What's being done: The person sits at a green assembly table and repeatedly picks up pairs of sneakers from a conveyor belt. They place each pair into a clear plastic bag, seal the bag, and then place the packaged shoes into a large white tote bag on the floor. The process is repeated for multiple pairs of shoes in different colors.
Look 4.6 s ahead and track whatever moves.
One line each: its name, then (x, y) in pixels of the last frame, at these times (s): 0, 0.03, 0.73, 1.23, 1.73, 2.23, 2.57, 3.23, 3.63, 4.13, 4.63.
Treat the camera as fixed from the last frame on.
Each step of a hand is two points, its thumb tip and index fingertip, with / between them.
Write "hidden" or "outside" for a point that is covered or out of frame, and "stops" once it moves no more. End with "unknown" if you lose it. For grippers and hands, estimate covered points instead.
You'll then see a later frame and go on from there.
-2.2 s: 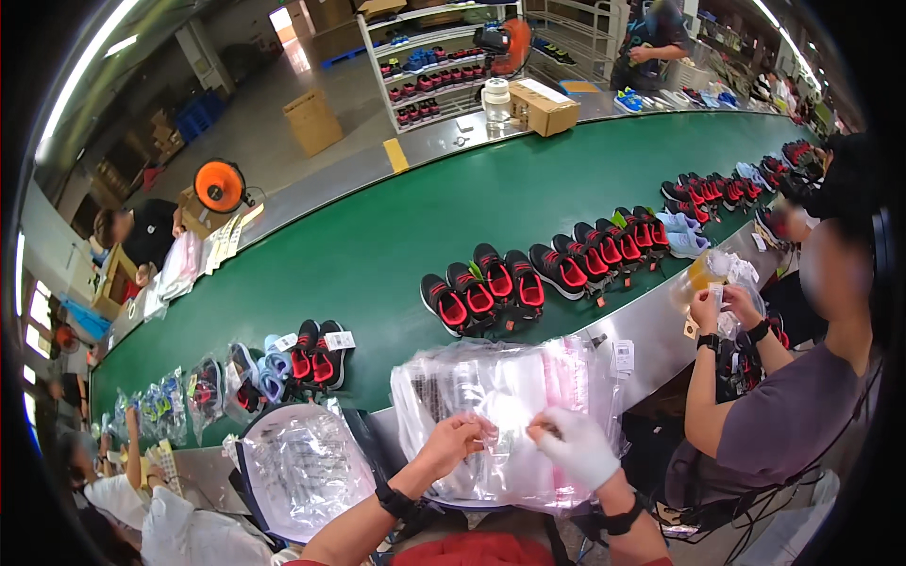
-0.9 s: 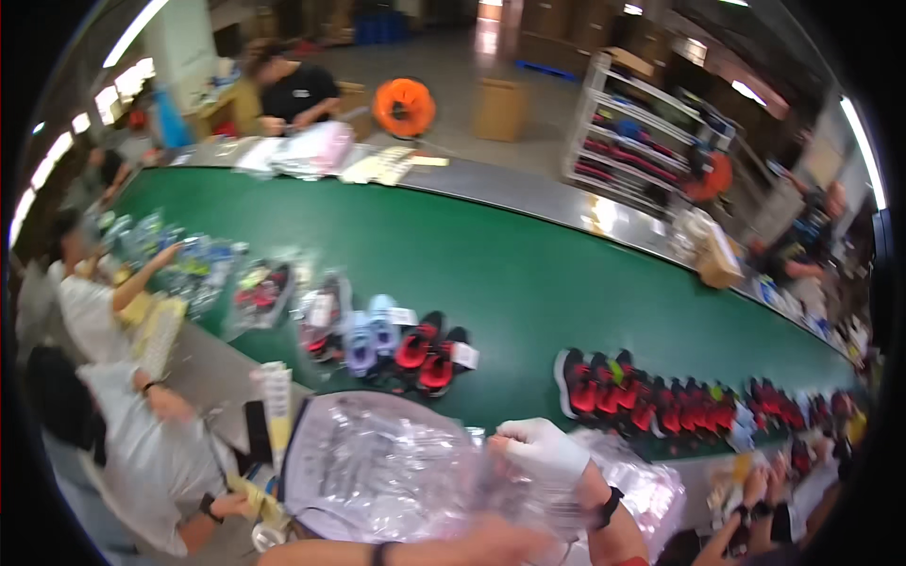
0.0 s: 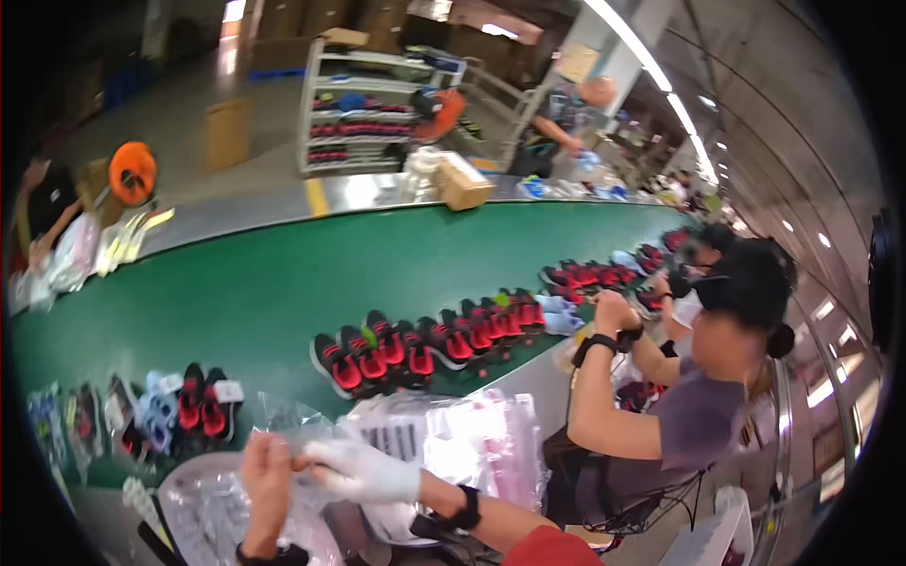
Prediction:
light blue sneaker pair: (157, 408) (157, 408) (157, 408) (157, 408) (152, 414) (164, 363) (260, 386) (238, 390) (244, 401) (245, 413) (245, 366)
clear plastic bag: (294, 439) (288, 448) (210, 455) (159, 453) (197, 440) (195, 424) (231, 438) (217, 445) (181, 452) (227, 473) (204, 449)
left hand: (273, 447)/(276, 452) (283, 450)/(288, 453) (225, 511)/(216, 514) (130, 438)/(129, 434) (163, 437)/(155, 427) (162, 404)/(153, 379) (252, 421)/(254, 403) (204, 438)/(204, 433) (140, 450)/(142, 446) (219, 475)/(215, 462) (203, 503)/(197, 488)
right hand: (322, 469)/(311, 444) (314, 467)/(300, 445) (192, 420)/(185, 403) (160, 463)/(153, 464) (234, 465)/(230, 465) (274, 451)/(272, 451) (297, 443)/(295, 441) (224, 413)/(225, 395) (219, 427)/(233, 418) (218, 448)/(235, 436) (239, 364)/(240, 362)

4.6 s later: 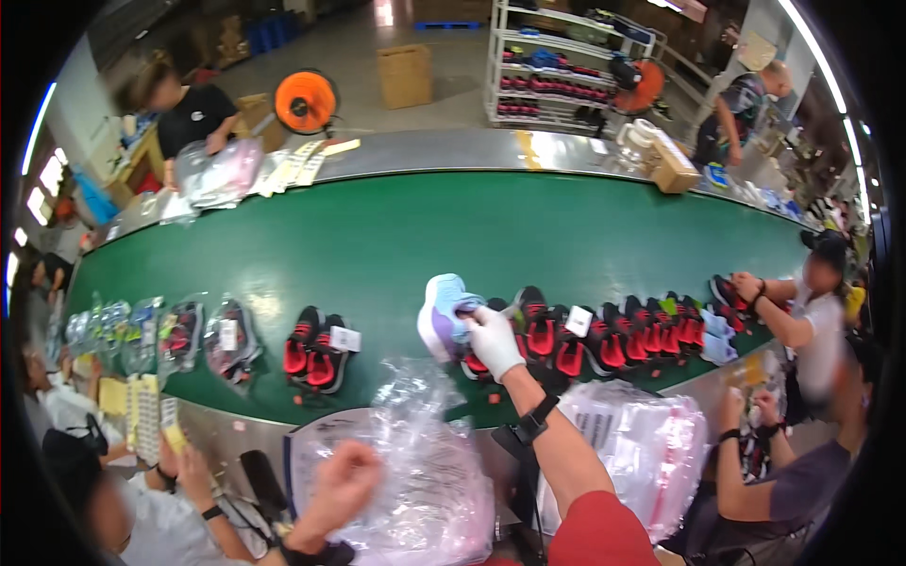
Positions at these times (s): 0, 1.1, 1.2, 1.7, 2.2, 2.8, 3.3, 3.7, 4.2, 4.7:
light blue sneaker pair: (449, 314) (455, 440) (465, 458) (486, 463) (580, 440) (511, 427) (527, 364) (473, 423) (473, 386) (354, 315)
clear plastic bag: (408, 410) (462, 520) (466, 533) (468, 531) (397, 398) (446, 319) (483, 360) (460, 403) (483, 388) (357, 308)
left hand: (386, 471)/(384, 454) (399, 429)/(463, 418) (417, 452)/(472, 444) (446, 467)/(458, 467) (423, 453)/(426, 417) (560, 351)/(549, 354) (540, 463)/(554, 442) (594, 398)/(594, 391) (605, 486)/(614, 474) (447, 494)/(429, 476)
right hand: (460, 315)/(456, 312) (475, 493)/(475, 470) (487, 532)/(482, 496) (497, 532)/(511, 506) (677, 446)/(614, 428) (526, 504)/(538, 486) (554, 456)/(569, 439) (531, 481)/(525, 470) (489, 454)/(495, 428) (472, 415)/(468, 406)

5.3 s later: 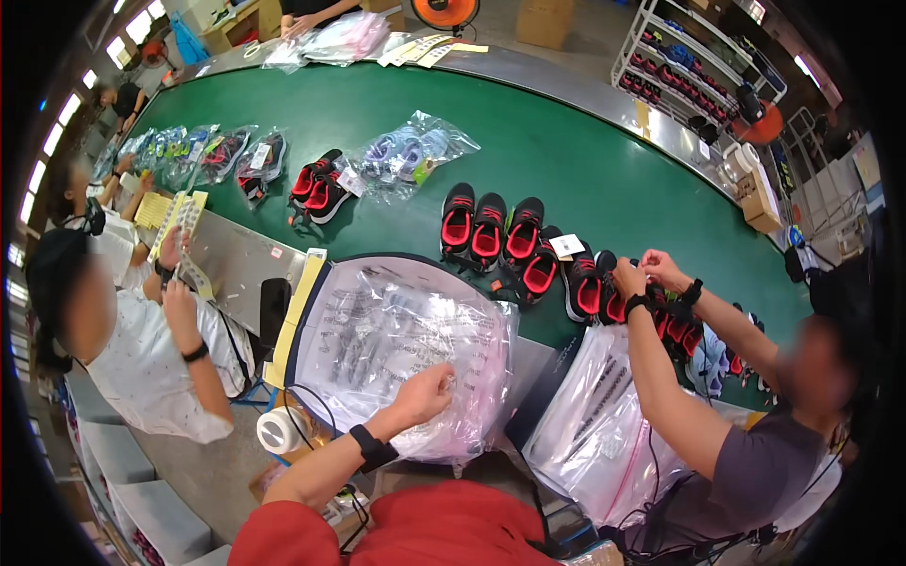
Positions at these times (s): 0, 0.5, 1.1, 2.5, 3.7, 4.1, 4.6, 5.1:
black and red sneaker pair: (323, 187) (323, 187) (323, 187) (323, 187) (311, 180) (310, 185) (348, 145) (542, 230)
clear plastic bag: (418, 347) (443, 358) (464, 349) (480, 304) (368, 230) (368, 229) (347, 227) (479, 264)
left hand: (448, 390)/(448, 380) (430, 414)/(422, 378) (440, 389)/(430, 368) (454, 396)/(470, 398) (317, 205)/(313, 203) (310, 208)/(305, 209) (324, 184)/(322, 180) (509, 244)/(509, 227)
right hand: (621, 342)/(617, 340) (604, 520)/(599, 512) (575, 509)/(575, 486) (438, 301)/(424, 276) (503, 291)/(498, 284) (499, 286)/(498, 272) (517, 164)/(515, 161) (575, 257)/(570, 248)

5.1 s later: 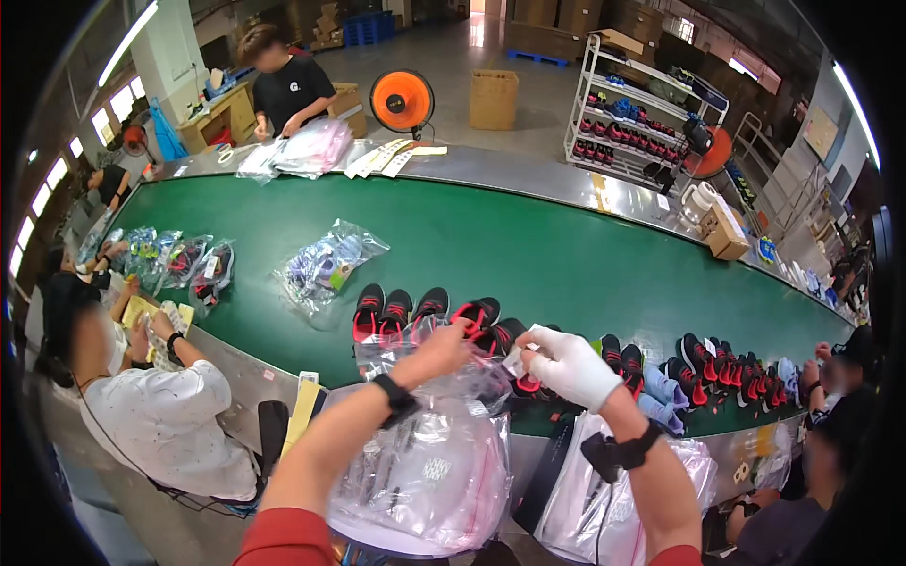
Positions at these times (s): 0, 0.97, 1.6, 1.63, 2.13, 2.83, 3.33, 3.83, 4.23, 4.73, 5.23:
black and red sneaker pair: (488, 331) (477, 315) (501, 371) (494, 370) (481, 400) (454, 370) (440, 333) (299, 275) stops
clear plastic bag: (439, 371) (390, 328) (416, 299) (407, 296) (414, 333) (444, 358) (440, 328) (300, 277) stops
clear plastic bag: hidden hidden hidden hidden hidden hidden hidden (300, 367) (369, 387) (510, 375) (231, 383)
left hand: (463, 347)/(461, 331) (327, 297)/(326, 289) (471, 340)/(468, 330) (488, 343)/(485, 334) (485, 429)/(496, 416) (424, 458)/(426, 451) (503, 420)/(502, 404) (293, 341)/(299, 321) (309, 360)/(314, 349) (513, 512)/(514, 480) (201, 376)/(199, 375)
right hand: (520, 353)/(516, 343) (445, 342)/(464, 331) (495, 423)/(511, 412) (482, 434)/(505, 417) (499, 465)/(512, 447) (453, 434)/(465, 429) (410, 366)/(412, 357) (320, 379)/(327, 382) (474, 365)/(503, 324) (449, 355)/(452, 343) (277, 376)/(266, 367)

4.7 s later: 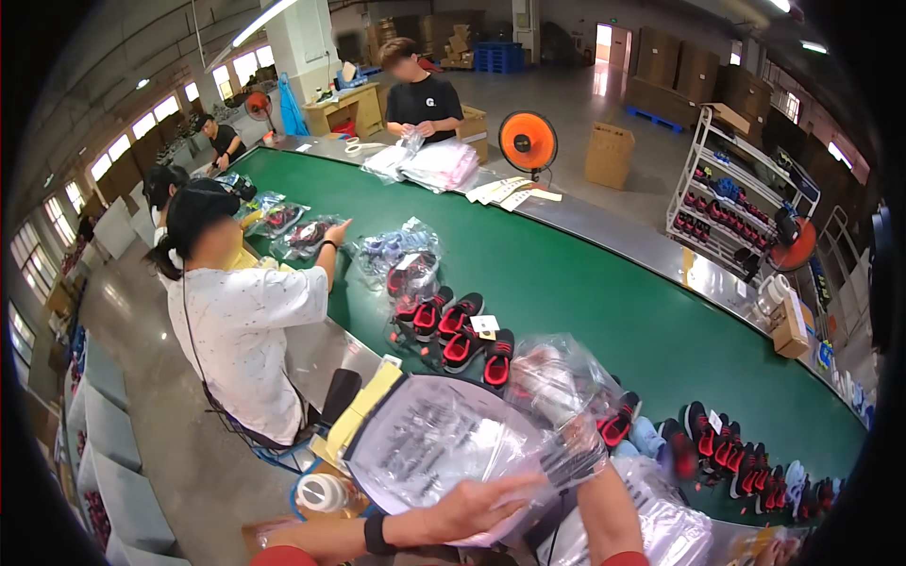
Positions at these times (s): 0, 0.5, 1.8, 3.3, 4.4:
black and red sneaker pair: (422, 310) (422, 310) (487, 338) (465, 331) (393, 259)
clear plastic bag: (559, 396) (356, 381) (415, 345) (474, 336) (393, 261)
left hand: (521, 509)/(533, 484) (299, 326)/(298, 325) (381, 294)/(385, 288) (505, 361)/(505, 350) (459, 465)/(462, 464)
right hand: (516, 370)/(520, 363) (375, 343)/(369, 334) (519, 329)/(506, 321) (424, 360)/(435, 356) (512, 419)/(506, 413)

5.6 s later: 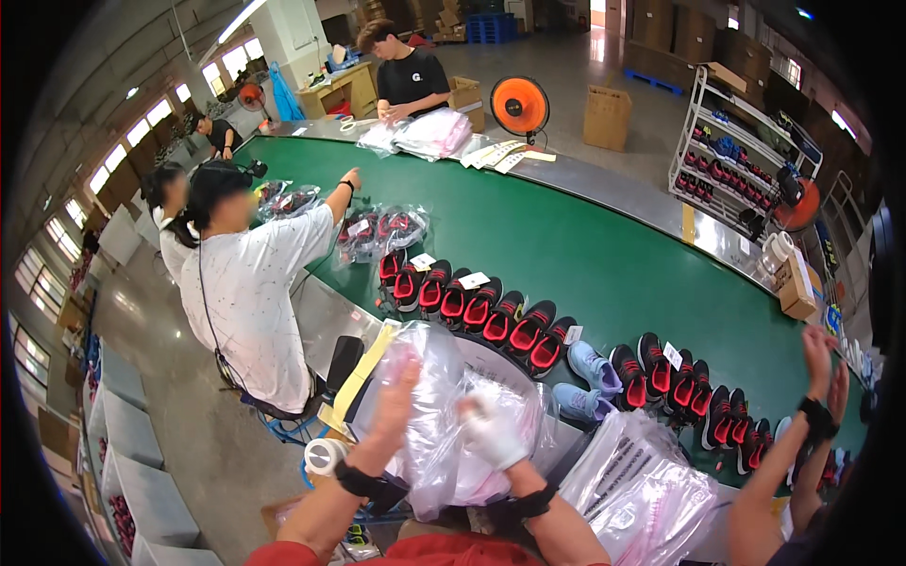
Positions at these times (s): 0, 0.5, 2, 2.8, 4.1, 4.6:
black and red sneaker pair: (401, 277) (401, 277) (385, 266) (494, 377) (546, 399) (529, 365)
bunch of clear plastic bags: (429, 403) (433, 376) (352, 389) (430, 316) (511, 350) (447, 393)
left hand: (411, 366)/(415, 358) (443, 372)/(445, 348) (342, 397)/(334, 385) (440, 324)/(441, 309) (530, 370)/(541, 351) (484, 437)/(494, 421)
right hand: (460, 410)/(463, 410) (468, 410)/(466, 404) (366, 278)/(377, 276) (519, 420)/(538, 413) (488, 424)/(488, 425) (490, 411)/(484, 402)

